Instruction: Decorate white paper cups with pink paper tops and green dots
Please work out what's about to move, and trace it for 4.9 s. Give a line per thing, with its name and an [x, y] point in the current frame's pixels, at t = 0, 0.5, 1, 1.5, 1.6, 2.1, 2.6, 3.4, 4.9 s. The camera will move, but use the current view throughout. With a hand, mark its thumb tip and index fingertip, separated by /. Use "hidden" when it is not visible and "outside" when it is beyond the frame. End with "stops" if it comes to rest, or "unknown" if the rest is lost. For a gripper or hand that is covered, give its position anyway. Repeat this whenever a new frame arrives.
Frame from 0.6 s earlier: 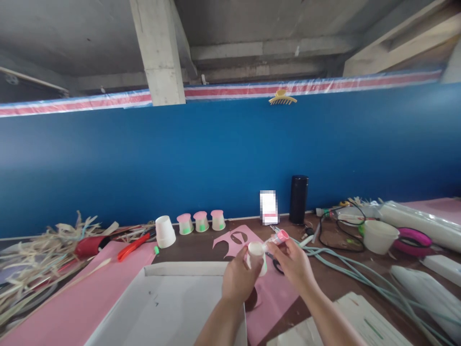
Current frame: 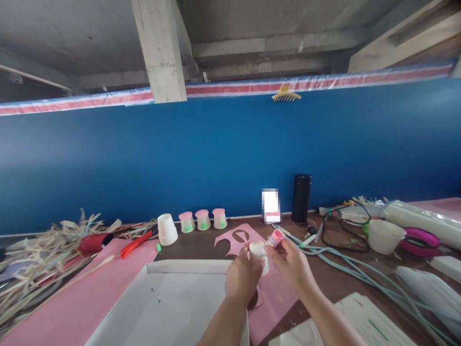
pink and white glue stick: [274, 239] [276, 239] [274, 239] [270, 241] [278, 238] [278, 238] [275, 239] [266, 243] [260, 237]
left hand: [259, 260]/[249, 247] [259, 259]/[249, 247] [259, 260]/[250, 248] [257, 259]/[251, 248] [260, 261]/[250, 247] [261, 265]/[255, 251] [263, 265]/[254, 255] [257, 263]/[251, 253] [260, 269]/[258, 258]
right hand: [268, 247]/[268, 245] [269, 245]/[269, 242] [270, 245]/[269, 243] [266, 247]/[265, 245] [273, 242]/[272, 238] [274, 242]/[274, 244] [272, 245]/[274, 249] [263, 250]/[262, 246] [257, 242]/[258, 242]

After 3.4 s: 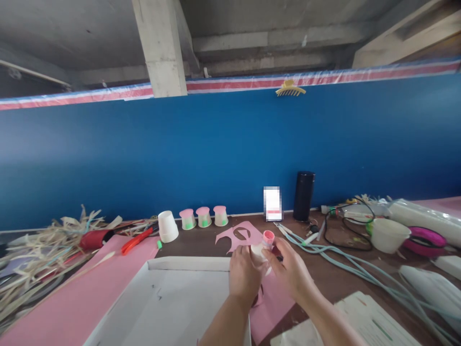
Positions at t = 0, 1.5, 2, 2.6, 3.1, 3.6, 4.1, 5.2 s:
pink and white glue stick: [268, 241] [261, 235] [263, 232] [265, 231] [267, 233] [267, 235] [276, 230] [263, 235]
left hand: [258, 261]/[253, 251] [262, 266]/[260, 256] [264, 268]/[260, 256] [265, 267]/[262, 254] stops
right hand: [265, 249]/[264, 244] [259, 240]/[259, 240] [261, 237]/[260, 238] [265, 234]/[264, 230] [268, 238]/[267, 230] [265, 239]/[263, 238] [274, 232]/[271, 233] [262, 240]/[260, 238]

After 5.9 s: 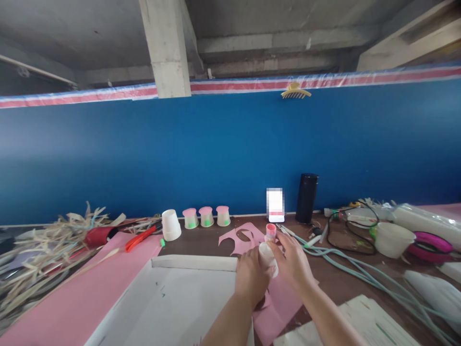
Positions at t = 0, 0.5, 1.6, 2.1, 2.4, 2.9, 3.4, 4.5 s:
white paper cup with green dot: [268, 258] [268, 258] [268, 259] [268, 259] [268, 259] [267, 258] [268, 258] [269, 269]
pink and white glue stick: [270, 235] [296, 228] [304, 259] hidden hidden hidden hidden hidden
pink paper circle: hidden [273, 242] [273, 242] [273, 242] [273, 242] [272, 242] [274, 222] [265, 245]
left hand: [270, 266]/[264, 252] [271, 269]/[263, 250] [272, 269]/[264, 250] [272, 269]/[262, 249] [273, 269]/[263, 250] [273, 269]/[264, 250] [274, 269]/[258, 244] [259, 245]/[260, 251]
right hand: [271, 239]/[270, 235] [294, 229]/[291, 230] [299, 249]/[303, 257] [293, 249]/[284, 244] unknown

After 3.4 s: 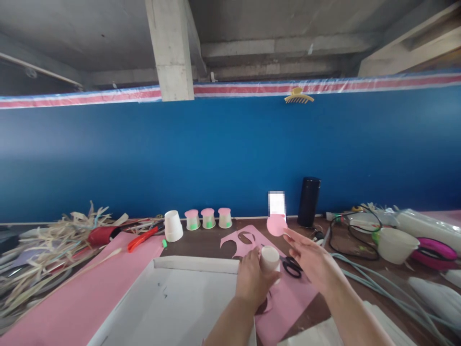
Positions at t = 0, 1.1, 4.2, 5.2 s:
white paper cup with green dot: [270, 261] [272, 272] stops
pink paper circle: [277, 225] [268, 247] [272, 254] [272, 254]
left hand: [276, 272]/[260, 247] [262, 248]/[262, 254] [261, 241]/[258, 255] [261, 242]/[257, 256]
right hand: [293, 240]/[286, 230] [283, 243]/[282, 252] [281, 245]/[278, 243] [289, 218]/[278, 206]

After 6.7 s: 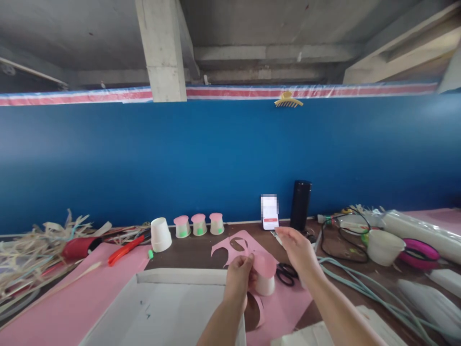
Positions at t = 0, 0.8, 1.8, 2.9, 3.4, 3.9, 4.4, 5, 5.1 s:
left hand: [253, 250]/[249, 265] [253, 251]/[250, 267] [250, 255]/[250, 255] [256, 265]/[259, 251] [255, 266]/[261, 253] stops
right hand: [281, 234]/[274, 230] [265, 259]/[257, 247] [263, 263]/[256, 247] [261, 267]/[256, 250] [262, 268]/[258, 248] [264, 274]/[263, 250] [266, 276]/[264, 251] [268, 283]/[267, 252] [270, 280]/[267, 250]

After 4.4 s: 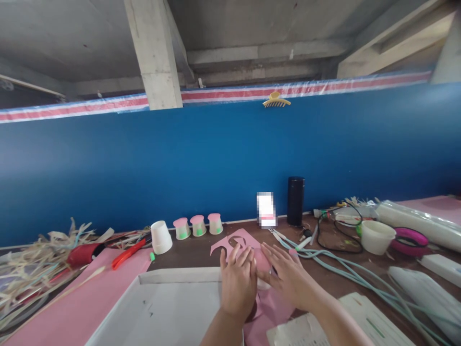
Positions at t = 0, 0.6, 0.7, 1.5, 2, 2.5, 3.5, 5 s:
pink and white glue stick: [295, 259] [295, 259] [295, 259] [295, 259] [295, 259] [295, 259] [298, 265] [282, 277]
left hand: [252, 261]/[257, 249] [254, 261]/[257, 249] [254, 262]/[257, 249] [254, 260]/[257, 249] [254, 261]/[257, 249] [254, 261]/[258, 250] [243, 253]/[238, 247] [257, 266]/[258, 273]
right hand: [261, 270]/[259, 247] [263, 276]/[262, 247] [264, 273]/[262, 246] [266, 266]/[261, 249] [266, 266]/[260, 249] [265, 265]/[260, 250] [293, 252]/[299, 254] [281, 284]/[270, 271]

